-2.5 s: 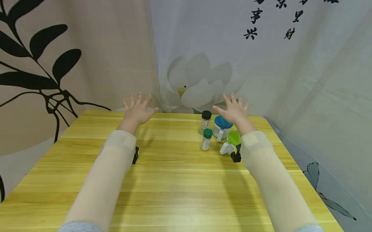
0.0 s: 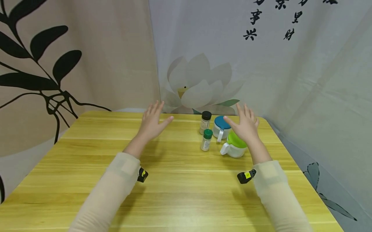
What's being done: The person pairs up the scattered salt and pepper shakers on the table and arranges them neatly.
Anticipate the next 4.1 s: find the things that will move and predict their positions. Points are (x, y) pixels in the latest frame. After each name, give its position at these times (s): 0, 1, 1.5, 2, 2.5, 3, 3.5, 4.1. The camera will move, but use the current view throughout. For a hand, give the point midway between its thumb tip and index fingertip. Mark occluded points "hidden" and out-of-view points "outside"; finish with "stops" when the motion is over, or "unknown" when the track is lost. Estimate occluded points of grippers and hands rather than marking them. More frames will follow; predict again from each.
left hand: (165, 109) (172, 114) (177, 116) (183, 120) (187, 123) (191, 126) (196, 128) (200, 128)

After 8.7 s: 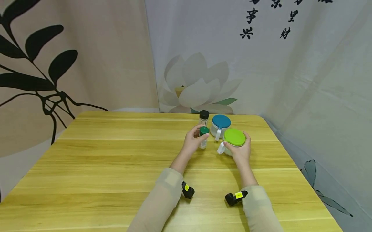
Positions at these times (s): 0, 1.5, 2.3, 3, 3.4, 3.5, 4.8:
small shaker with dark green cap: (203, 137) (196, 137) (190, 137) (184, 138) (181, 138) (179, 139) (163, 144)
white seasoning pot with lime green lid: (233, 142) (228, 141) (224, 140) (218, 141) (214, 141) (213, 141) (198, 145)
left hand: (203, 129) (195, 129) (188, 129) (183, 129) (180, 130) (178, 130) (161, 136)
right hand: (231, 137) (226, 135) (221, 134) (215, 135) (211, 136) (210, 136) (195, 140)

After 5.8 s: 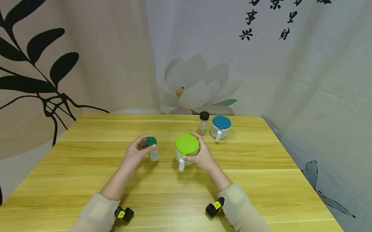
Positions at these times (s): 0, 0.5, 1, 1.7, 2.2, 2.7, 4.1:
small shaker with dark green cap: (152, 149) (148, 150) (142, 151) (139, 153) (139, 155) stops
white seasoning pot with lime green lid: (187, 150) (180, 152) (174, 153) (168, 153) (166, 154) (164, 156) (162, 157)
left hand: (151, 141) (146, 142) (140, 142) (137, 145) (137, 147) (138, 148) (137, 150)
right hand: (184, 144) (177, 147) (171, 147) (165, 148) (162, 149) (160, 151) (159, 152)

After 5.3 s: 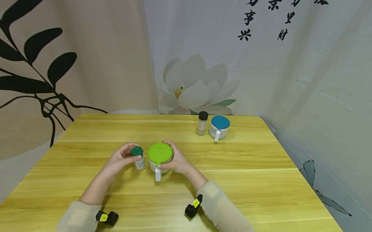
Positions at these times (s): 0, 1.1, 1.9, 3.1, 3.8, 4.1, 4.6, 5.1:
left hand: (137, 151) (137, 151) (137, 150) (136, 143) (134, 138) (134, 136) (137, 132) (139, 131)
right hand: (158, 153) (157, 152) (158, 152) (161, 147) (167, 144) (170, 143) (176, 142) (182, 141)

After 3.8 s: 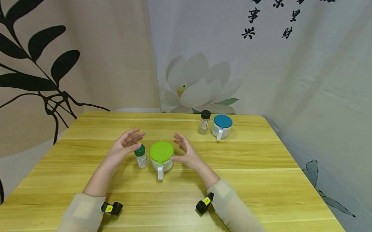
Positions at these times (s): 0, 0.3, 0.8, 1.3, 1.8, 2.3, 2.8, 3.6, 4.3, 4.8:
left hand: (137, 136) (137, 134) (139, 131) (142, 130) (148, 130) (154, 129) (160, 128) (171, 129) (183, 129) (189, 130)
right hand: (169, 143) (173, 142) (179, 141) (184, 140) (191, 139) (197, 138) (206, 133) (215, 128) (224, 127) (228, 127)

